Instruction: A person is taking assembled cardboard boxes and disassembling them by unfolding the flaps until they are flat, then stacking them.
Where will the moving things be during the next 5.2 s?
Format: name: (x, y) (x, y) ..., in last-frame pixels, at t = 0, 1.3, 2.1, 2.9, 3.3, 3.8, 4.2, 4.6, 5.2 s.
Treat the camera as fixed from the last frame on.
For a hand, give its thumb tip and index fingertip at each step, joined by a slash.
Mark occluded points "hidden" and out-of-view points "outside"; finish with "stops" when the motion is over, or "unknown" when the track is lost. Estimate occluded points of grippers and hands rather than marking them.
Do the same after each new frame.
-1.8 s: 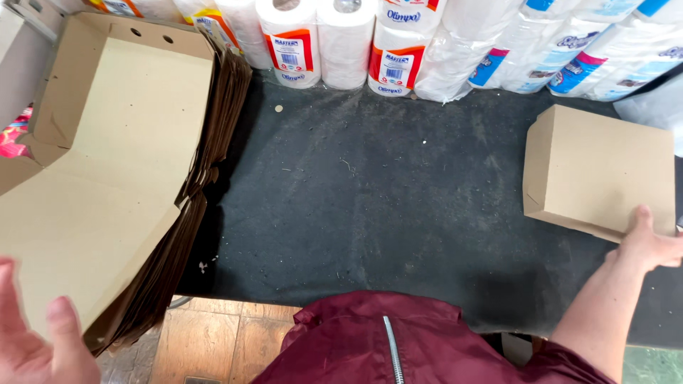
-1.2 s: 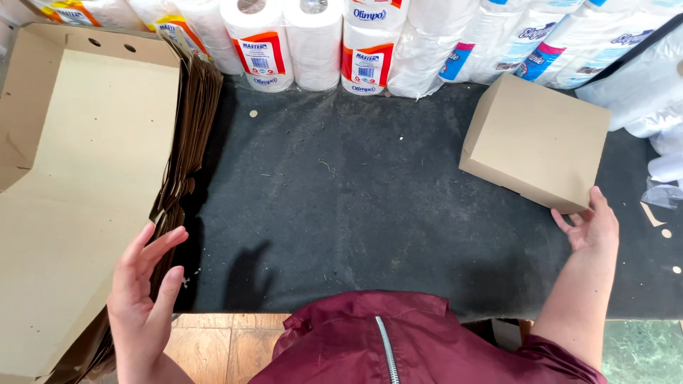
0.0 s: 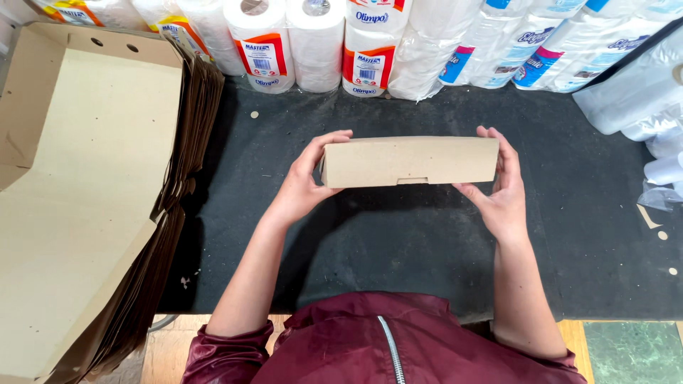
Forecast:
brown cardboard box with hinged lid: (410, 162) (407, 109) (402, 158) (404, 152) (404, 150) (386, 116) (387, 125) (387, 154) (397, 159)
left hand: (356, 189)/(349, 140) (380, 173)/(379, 151) (340, 168)/(322, 129) (354, 141)/(353, 139) (354, 138)/(355, 140) (336, 102)/(329, 97) (340, 114)/(302, 80) (329, 127)/(306, 82) (334, 134)/(331, 118)
right hand: (451, 182)/(498, 128) (488, 133)/(491, 87) (515, 76)/(515, 54) (455, 146)/(443, 151) (452, 140)/(452, 137) (409, 240)/(415, 218) (407, 227)/(408, 224) (417, 190)/(428, 182) (440, 125)/(447, 121)

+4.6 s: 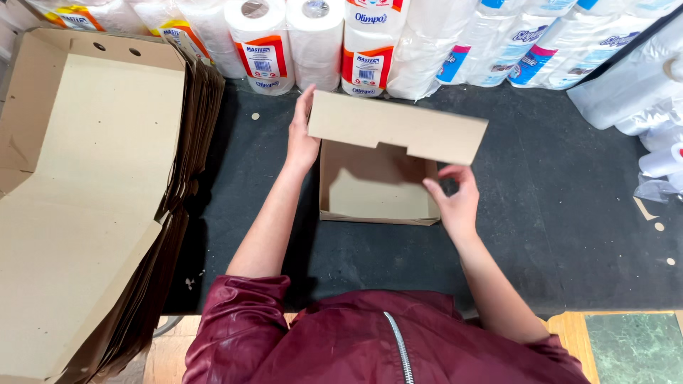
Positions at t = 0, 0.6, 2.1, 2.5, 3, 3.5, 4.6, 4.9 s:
brown cardboard box with hinged lid: (386, 151) (396, 157) (392, 154) (388, 121) (385, 113) (383, 121) stops
left hand: (329, 126)/(305, 82) (334, 132)/(331, 117) (341, 146)/(343, 151) (335, 115)/(315, 95) (367, 224)/(364, 216) (374, 219)/(369, 220) (376, 215)/(371, 216) (375, 212)/(369, 213)
right hand: (416, 186)/(427, 178) (438, 122)/(445, 120) (441, 138)/(433, 145) (438, 109)/(441, 105) (428, 109)/(450, 99) (428, 122)/(473, 100) (417, 221)/(421, 222) (432, 219)/(432, 220)

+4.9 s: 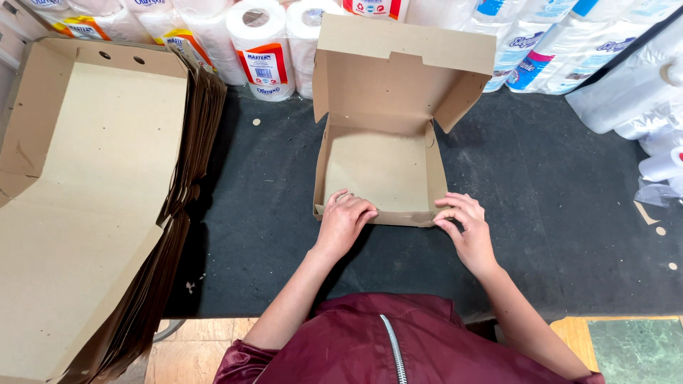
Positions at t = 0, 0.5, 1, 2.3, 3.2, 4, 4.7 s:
brown cardboard box with hinged lid: (384, 125) (391, 158) (397, 159) (389, 123) (393, 126) (382, 139) (381, 148)
left hand: (377, 214)/(372, 215) (363, 204)/(360, 197) (357, 196)/(343, 198) (343, 170)/(341, 176) (326, 165)/(333, 176) (324, 190)/(313, 200) (367, 209)/(338, 218)
right hand: (434, 221)/(435, 222) (409, 214)/(412, 211) (412, 205)/(422, 204) (410, 181)/(415, 177) (389, 184)/(392, 164) (456, 218)/(430, 196) (400, 227)/(400, 198)

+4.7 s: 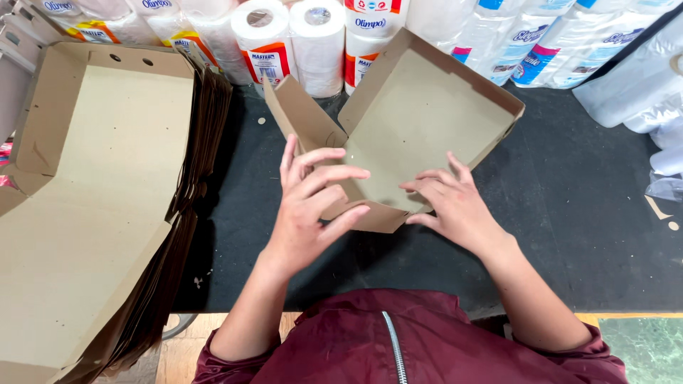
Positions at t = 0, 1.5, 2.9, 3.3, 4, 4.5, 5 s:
brown cardboard box with hinged lid: (384, 144) (417, 135) (403, 134) (407, 133) (405, 131) (402, 137) (397, 138)
left hand: (369, 204)/(342, 214) (305, 165)/(306, 166) (373, 188)/(365, 182) (388, 187)/(378, 189) (384, 185)/(373, 188) (370, 186)/(361, 188) (364, 199)/(355, 200)
right hand: (405, 223)/(404, 194) (411, 219)/(420, 190) (395, 201)/(393, 201) (396, 200)/(394, 203) (394, 198)/(392, 200) (405, 205)/(401, 203) (425, 218)/(420, 211)

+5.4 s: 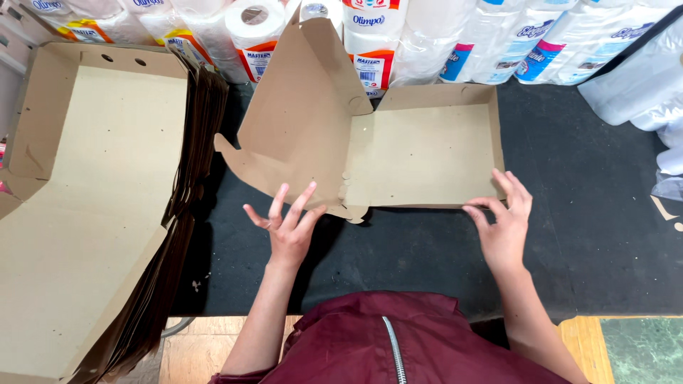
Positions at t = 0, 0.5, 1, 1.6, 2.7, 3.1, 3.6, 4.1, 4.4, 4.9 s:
brown cardboard box with hinged lid: (357, 144) (314, 138) (301, 134) stops
left hand: (323, 206)/(323, 209) (338, 206)/(333, 194) (356, 192)/(348, 193) (357, 188)/(351, 191) (385, 189)/(380, 192) stops
right hand: (465, 204)/(472, 199) (398, 205)/(401, 201) (395, 197)/(399, 194) (397, 197)/(395, 197) (397, 197)/(400, 198) (398, 199)/(401, 200) (394, 198)/(397, 197) (396, 200)/(399, 201) (394, 199)/(395, 199) (416, 198)/(418, 198)

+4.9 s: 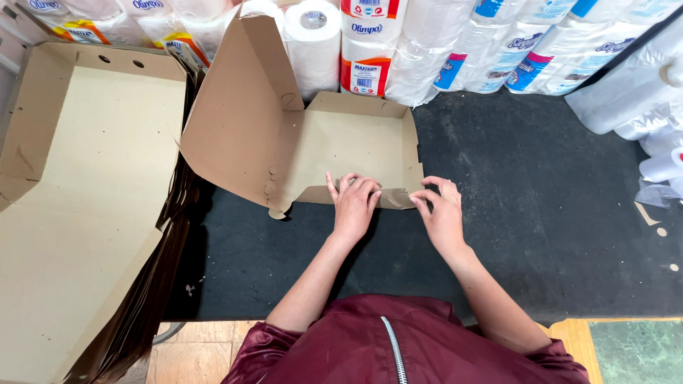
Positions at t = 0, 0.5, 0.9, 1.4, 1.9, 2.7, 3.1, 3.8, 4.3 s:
brown cardboard box with hinged lid: (301, 139) (302, 139) (299, 142) (308, 153) (308, 151) (464, 133) (479, 139) (450, 145) (445, 143)
left hand: (381, 193)/(377, 196) (365, 223)/(379, 214) (378, 248)/(377, 226) (228, 192)/(222, 163) (208, 159)/(197, 132) (453, 276)/(461, 236) (416, 249)/(418, 242) (343, 206)/(341, 201) (341, 201)/(341, 198)
right hand: (411, 202)/(412, 202) (417, 191)/(416, 195) (408, 186)/(418, 174) (417, 217)/(419, 197) (392, 121)/(412, 79) (566, 83)/(562, 81) (581, 162)/(586, 136) (408, 233)/(402, 227) (391, 207)/(388, 212)

